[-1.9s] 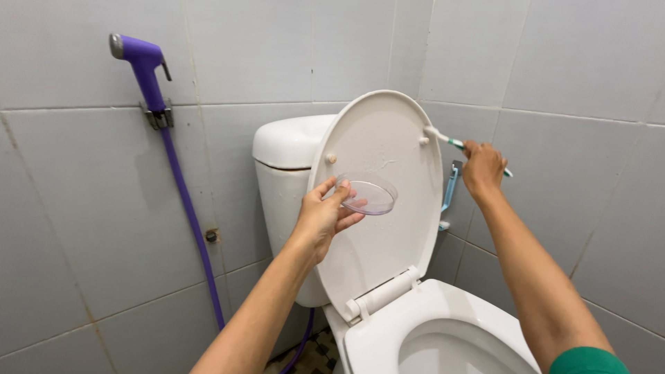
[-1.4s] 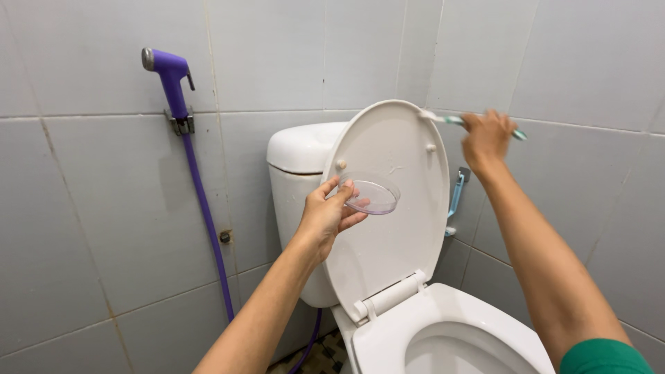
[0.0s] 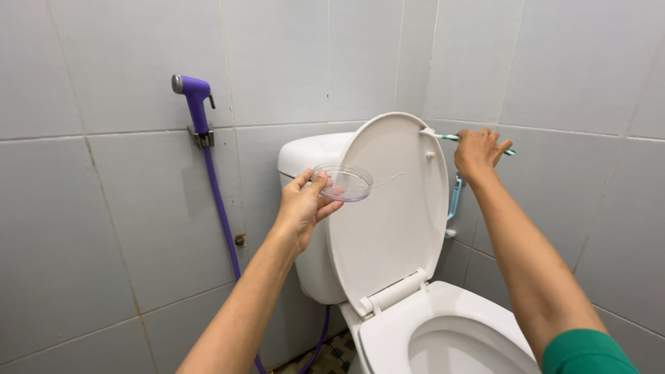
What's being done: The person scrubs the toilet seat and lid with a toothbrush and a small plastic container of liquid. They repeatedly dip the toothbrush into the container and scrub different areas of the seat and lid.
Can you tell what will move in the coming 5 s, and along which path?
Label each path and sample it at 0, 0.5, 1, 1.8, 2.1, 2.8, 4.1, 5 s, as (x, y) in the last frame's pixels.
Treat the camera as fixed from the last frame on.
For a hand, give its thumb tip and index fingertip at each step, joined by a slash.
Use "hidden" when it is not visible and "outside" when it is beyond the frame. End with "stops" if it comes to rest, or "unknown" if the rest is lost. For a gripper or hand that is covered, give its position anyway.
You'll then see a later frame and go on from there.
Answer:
green and white toothbrush: (465, 140) (458, 128) (437, 147) (374, 137) (367, 140) (360, 153) (366, 153) (347, 181)
small clear round plastic container: (342, 184) (352, 188) (349, 185) (324, 175) (314, 167) (308, 166) (300, 180) (299, 188)
left hand: (322, 173)/(309, 171) (333, 177)/(320, 173) (330, 174)/(317, 170) (303, 162)/(307, 162) (290, 156)/(296, 155) (283, 159)/(292, 158) (272, 172)/(279, 171) (273, 181)/(281, 181)
right hand: (466, 147)/(456, 140) (458, 129)/(449, 131) (436, 147)/(431, 146) (381, 127)/(369, 132) (369, 136)/(362, 140) (365, 141)/(362, 148) (368, 142)/(365, 151) (347, 173)/(348, 184)

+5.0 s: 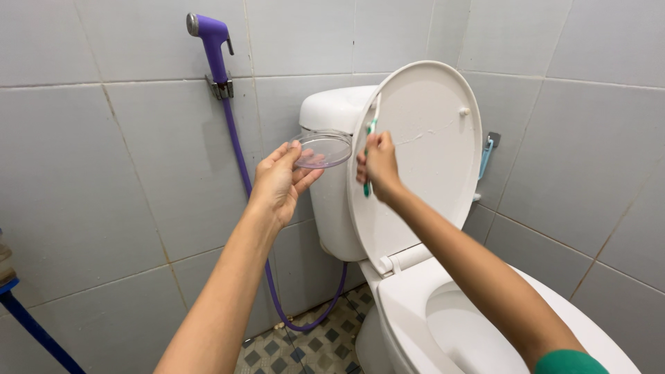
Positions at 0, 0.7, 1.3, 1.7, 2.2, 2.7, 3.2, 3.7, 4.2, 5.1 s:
green and white toothbrush: (370, 143) (379, 179) (382, 174) (369, 179) (352, 190) (361, 200) (367, 209) (388, 240) (399, 225) (434, 188)
small clear round plastic container: (321, 150) (316, 167) (313, 166) (313, 169) (297, 180) (290, 203) (316, 214) (353, 228) (368, 225) (376, 222)
left hand: (295, 143)/(303, 144) (291, 159)/(298, 159) (288, 161)/(296, 160) (286, 164)/(292, 163) (271, 175)/(278, 173) (266, 199)/(273, 196) (296, 209)/(288, 201) (336, 222)/(326, 210) (351, 218)/(341, 210) (359, 216)/(339, 210)
right hand: (371, 135)/(371, 147) (378, 185)/(383, 189) (374, 183)/(381, 186) (350, 198)/(375, 176) (355, 203)/(365, 171) (362, 212)/(369, 180) (368, 216)/(370, 209) (397, 244)/(400, 246) (406, 230)/(411, 235) (431, 199)/(432, 207)

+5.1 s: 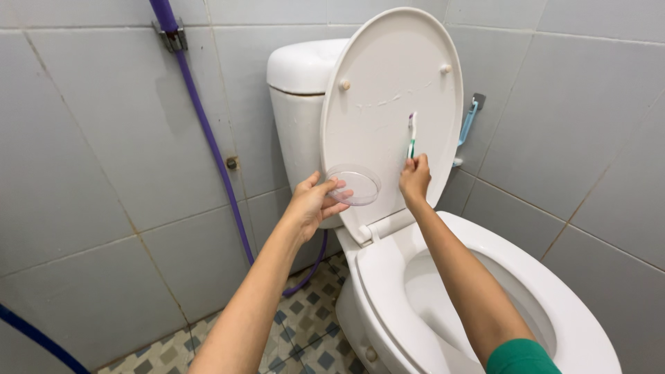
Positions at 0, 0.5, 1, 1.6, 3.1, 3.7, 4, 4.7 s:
green and white toothbrush: (412, 149) (404, 140) (381, 154) (402, 148) (372, 149) (383, 145) (365, 145) (362, 129)
small clear round plastic container: (351, 185) (353, 187) (344, 183) (334, 181) (320, 185) (316, 191) (321, 190) (316, 192)
left hand: (333, 180)/(313, 173) (334, 181)/(317, 176) (323, 180)/(309, 176) (310, 179)/(298, 173) (297, 184)/(286, 180) (293, 188)/(282, 183) (298, 188)/(288, 183) (293, 192)/(283, 185)
right hand: (408, 160)/(409, 168) (405, 154)/(405, 161) (385, 165)/(387, 173) (400, 157)/(399, 163) (381, 161)/(382, 163) (386, 149)/(389, 151) (374, 154)/(375, 156) (369, 140)/(371, 144)

